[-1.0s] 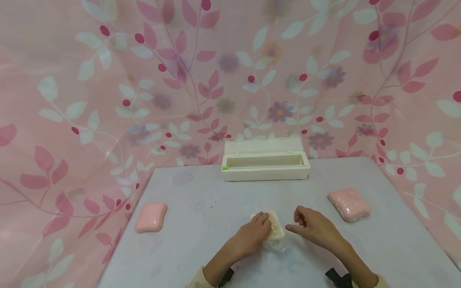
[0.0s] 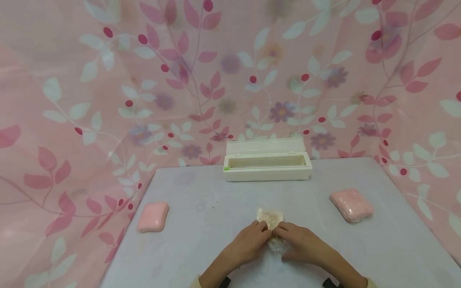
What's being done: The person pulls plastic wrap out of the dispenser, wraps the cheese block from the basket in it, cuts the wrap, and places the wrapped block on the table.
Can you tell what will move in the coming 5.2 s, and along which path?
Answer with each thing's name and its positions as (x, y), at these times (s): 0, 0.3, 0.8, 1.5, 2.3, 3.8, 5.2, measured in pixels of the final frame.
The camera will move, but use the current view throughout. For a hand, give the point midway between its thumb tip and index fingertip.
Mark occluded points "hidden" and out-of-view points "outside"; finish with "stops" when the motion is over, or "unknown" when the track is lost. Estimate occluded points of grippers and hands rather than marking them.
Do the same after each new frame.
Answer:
white wrapped cheese block: (271, 226) (271, 227) (271, 226) (273, 231) (271, 229) (272, 231) (357, 234)
left hand: (266, 241) (264, 240) (263, 230) (267, 225) (263, 235) (267, 240) (228, 229)
right hand: (276, 249) (274, 245) (276, 231) (270, 221) (276, 233) (274, 242) (365, 238)

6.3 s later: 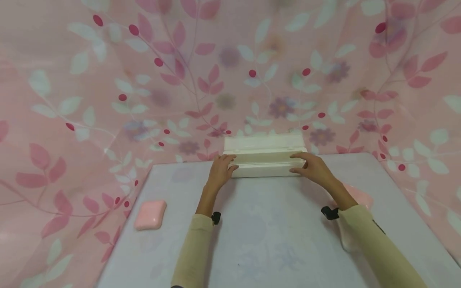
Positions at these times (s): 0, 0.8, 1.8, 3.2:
right hand: (291, 165) (286, 163) (288, 155) unknown

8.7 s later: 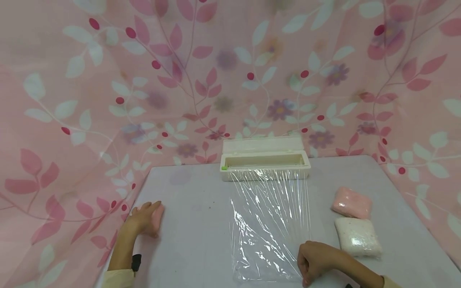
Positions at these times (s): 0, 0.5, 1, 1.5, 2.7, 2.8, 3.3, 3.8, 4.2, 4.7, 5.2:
pink cheese block: (151, 218) (151, 217) (165, 216) (204, 210) (269, 226) (270, 227) (270, 230) (269, 230) stops
left hand: (157, 221) (156, 215) (169, 213) (206, 210) (274, 227) (275, 228) (277, 233) (271, 232) (248, 267) (237, 282) (234, 270)

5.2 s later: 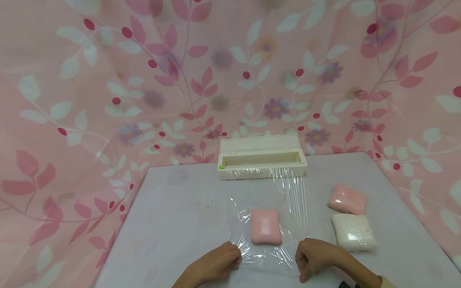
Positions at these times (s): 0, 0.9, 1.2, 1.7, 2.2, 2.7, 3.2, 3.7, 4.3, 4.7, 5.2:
pink cheese block: (266, 226) (266, 226) (266, 226) (266, 226) (263, 222) (265, 221) (263, 205) (260, 187) (259, 184) stops
clear plastic wrap sheet: (267, 220) (265, 209) (264, 207) (264, 206) (264, 205) (264, 205) (263, 195) (261, 186) (260, 184) stops
left hand: (233, 267) (234, 221) (234, 218) (235, 217) (247, 230) (251, 234) (250, 208) (248, 183) (247, 178) (246, 176) (222, 169)
right hand: (303, 280) (294, 224) (291, 219) (289, 220) (277, 226) (273, 231) (271, 206) (266, 181) (263, 175) (265, 174) (259, 167)

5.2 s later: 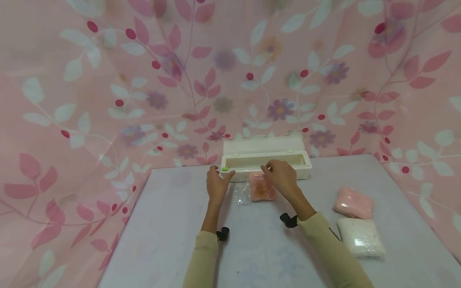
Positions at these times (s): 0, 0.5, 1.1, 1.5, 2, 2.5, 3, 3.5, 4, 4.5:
green slide cutter: (225, 170) (225, 170) (225, 170) (225, 170) (225, 168) (229, 169) (268, 167) (308, 165) stops
right hand: (263, 169) (260, 172) (238, 169) (226, 167) (222, 169) (231, 168) unknown

